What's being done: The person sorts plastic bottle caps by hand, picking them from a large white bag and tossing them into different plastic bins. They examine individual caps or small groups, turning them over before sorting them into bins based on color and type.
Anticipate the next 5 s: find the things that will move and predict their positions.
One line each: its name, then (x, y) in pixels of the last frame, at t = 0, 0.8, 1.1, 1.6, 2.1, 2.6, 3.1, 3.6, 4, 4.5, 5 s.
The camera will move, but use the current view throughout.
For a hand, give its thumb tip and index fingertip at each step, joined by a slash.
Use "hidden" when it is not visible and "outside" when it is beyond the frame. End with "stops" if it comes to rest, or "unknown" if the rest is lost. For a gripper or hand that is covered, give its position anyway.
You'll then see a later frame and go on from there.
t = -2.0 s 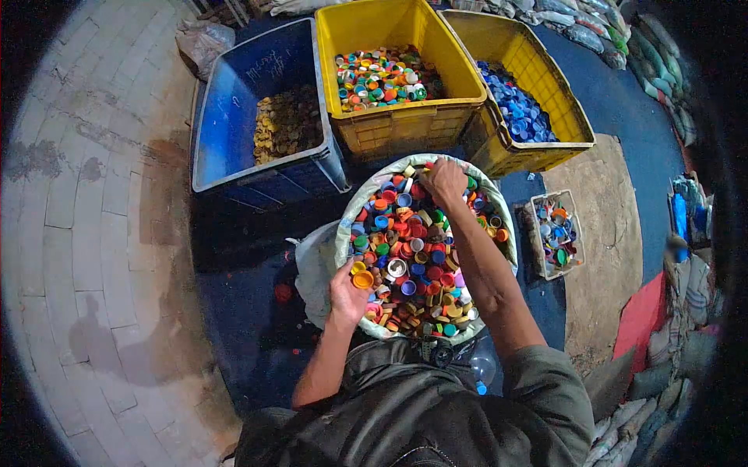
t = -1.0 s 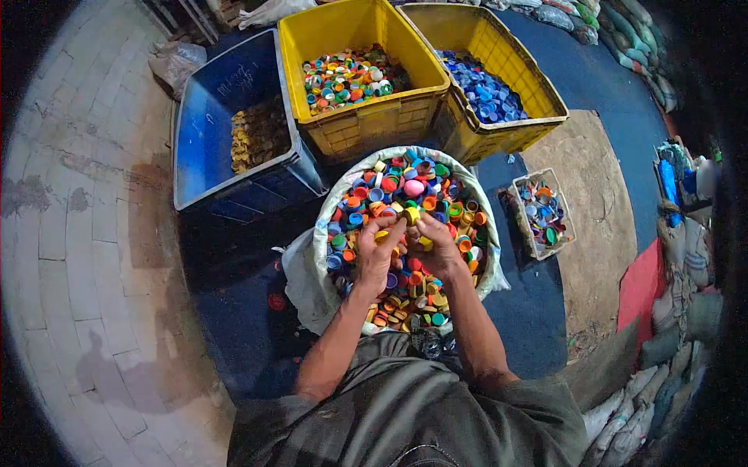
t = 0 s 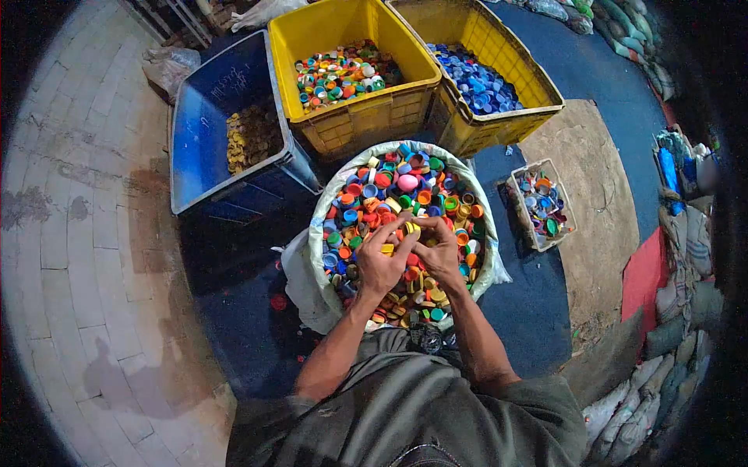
orange cap: hidden hidden hidden (393, 266) (377, 257) (348, 135) hidden hidden hidden hidden hidden
yellow cap: (411, 229) (414, 234) (418, 233) (419, 237) (429, 238) (387, 130) hidden hidden hidden hidden hidden
left hand: (414, 238)/(402, 214) (392, 236)/(395, 238) (403, 244)/(405, 242) (389, 233)/(402, 239) (366, 229)/(383, 233) (303, 126)/(341, 118) (194, 451)/(194, 440) outside outside outside (348, 294)/(353, 301)
right hand: (405, 241)/(413, 222) (405, 245)/(414, 227) (408, 245)/(417, 223) (410, 243)/(419, 227) (435, 241)/(424, 216) (415, 127)/(409, 131) (461, 172)/(459, 159) (467, 228)/(470, 206) (454, 228)/(458, 203) (440, 216)/(445, 199) (413, 190)/(401, 164)

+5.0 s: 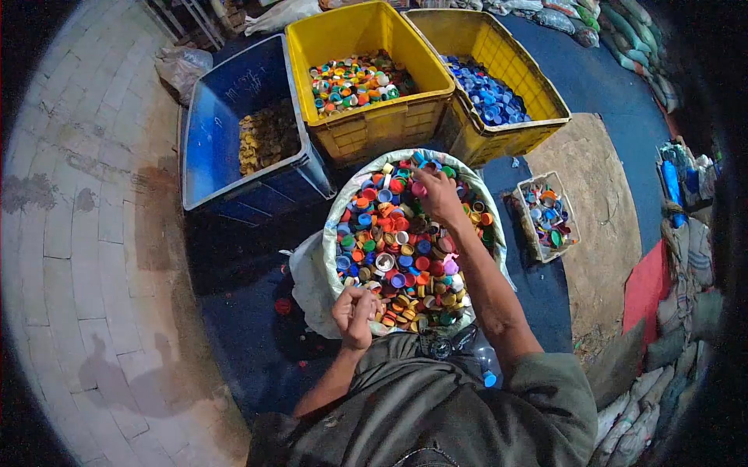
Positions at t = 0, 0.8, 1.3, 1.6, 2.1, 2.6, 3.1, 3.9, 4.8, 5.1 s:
pink cap: (418, 189) (470, 219) (483, 268) (481, 266) (479, 262) (476, 258) (472, 260) hidden hidden hidden
small white cap: (402, 237) (402, 237) (402, 237) (402, 237) (402, 237) (403, 236) (404, 233) (369, 254) (388, 251) (411, 249)
white and blue cap: hidden hidden hidden (444, 232) (442, 230) (469, 244) (470, 251) hidden (455, 219) (434, 220)
left hand: (366, 293)/(370, 300) (419, 253)/(407, 245) (418, 262)/(409, 256) (403, 256)/(398, 255) (402, 252)/(390, 246) (408, 242)/(395, 236) (406, 240)/(395, 232) (360, 234)/(369, 238) (387, 230)/(393, 230) (409, 222)/(427, 223)
right hand: (427, 196)/(416, 171) (484, 215)/(474, 207) (494, 244)/(483, 251) (464, 238)/(462, 234) (445, 231)/(454, 222) (482, 238)/(470, 230) (479, 238)/(474, 229) (438, 230)/(446, 221) (459, 220)/(453, 218) (443, 226)/(434, 228)

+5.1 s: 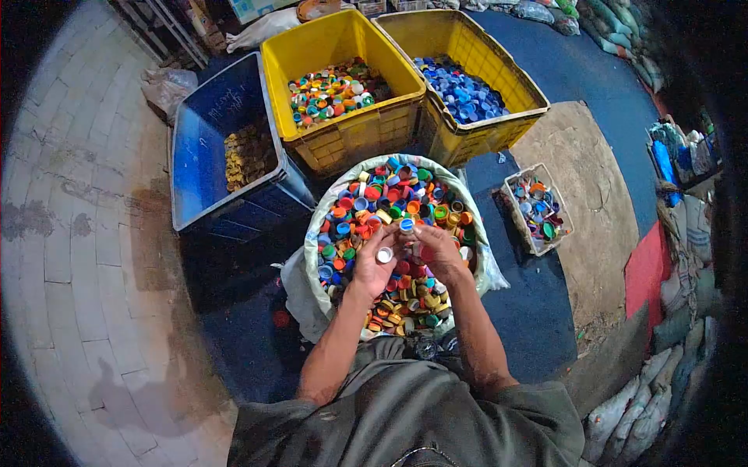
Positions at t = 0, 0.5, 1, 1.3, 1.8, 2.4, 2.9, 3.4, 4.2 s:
pink cap: hidden (423, 253) (385, 130) (368, 117) (340, 97) stops
small white cap: (385, 255) (381, 242) (328, 126) hidden hidden hidden hidden hidden hidden
white and blue cap: (407, 224) (391, 230) hidden hidden hidden hidden hidden hidden hidden
left hand: (380, 228)/(398, 227) (379, 222)/(391, 220) (281, 117)/(316, 110) (116, 106)/(135, 78) unknown
right hand: (416, 230)/(407, 231) (416, 222)/(399, 225) (411, 110)/(384, 118) (421, 114)/(413, 113) (433, 202)/(424, 197) (423, 214)/(422, 202) (424, 220)/(420, 209) (432, 224)/(430, 211) (431, 230)/(435, 215)

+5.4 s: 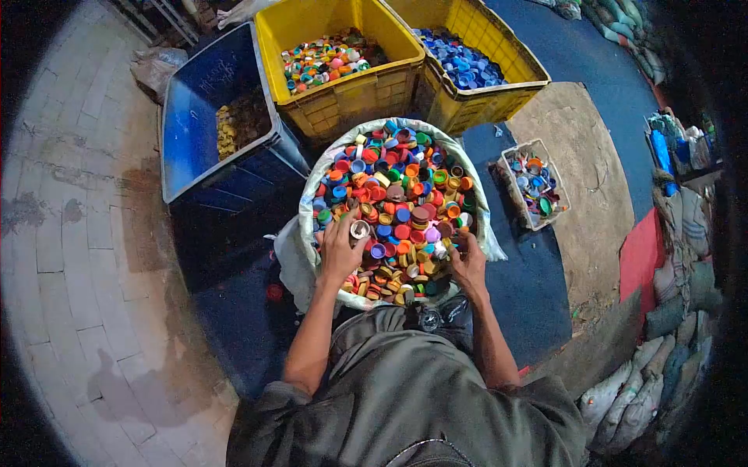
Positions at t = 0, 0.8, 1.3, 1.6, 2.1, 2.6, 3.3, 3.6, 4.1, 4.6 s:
wide white ringed cap: (360, 230) (377, 254) hidden hidden hidden hidden hidden hidden (405, 270) hidden
flat white cap: hidden hidden hidden (476, 245) (491, 249) (482, 259) hidden hidden hidden (471, 260)
deep white cap: hidden hidden hidden hidden hidden hidden (443, 248) (446, 245) (417, 242) (411, 238)
left hand: (364, 239)/(353, 210) (376, 236)/(380, 234) (428, 242)/(425, 241) (444, 249)/(439, 237) (443, 254)/(443, 239) (444, 254)/(439, 238) (444, 255)/(438, 235) (447, 254)/(437, 228) (411, 245)/(419, 237) (418, 250)/(411, 225)
right hand: (453, 248)/(460, 231) (444, 265)/(446, 236) (451, 260)/(453, 237) (476, 250)/(481, 235) (500, 251)/(491, 235) (488, 251)/(479, 240) (471, 262)/(478, 249) (454, 278)/(463, 252) (448, 277)/(462, 249) (467, 239)/(470, 224)

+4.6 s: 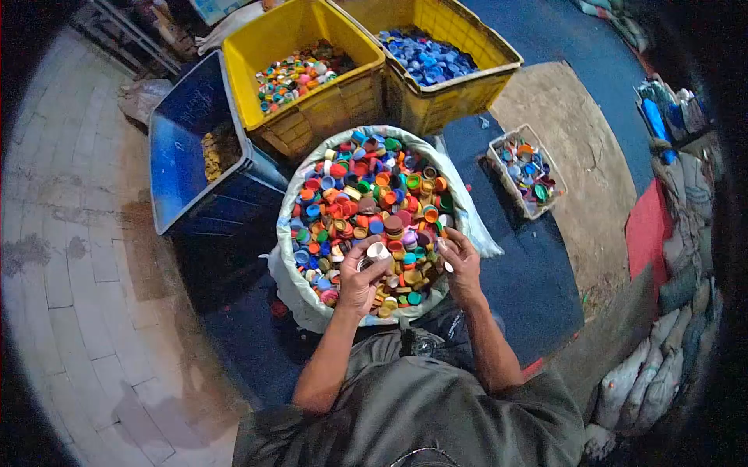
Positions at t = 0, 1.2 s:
left hand: (386, 263)/(377, 238) (213, 125)/(249, 118)
right hand: (440, 245)/(445, 228) (368, 105)/(359, 102)

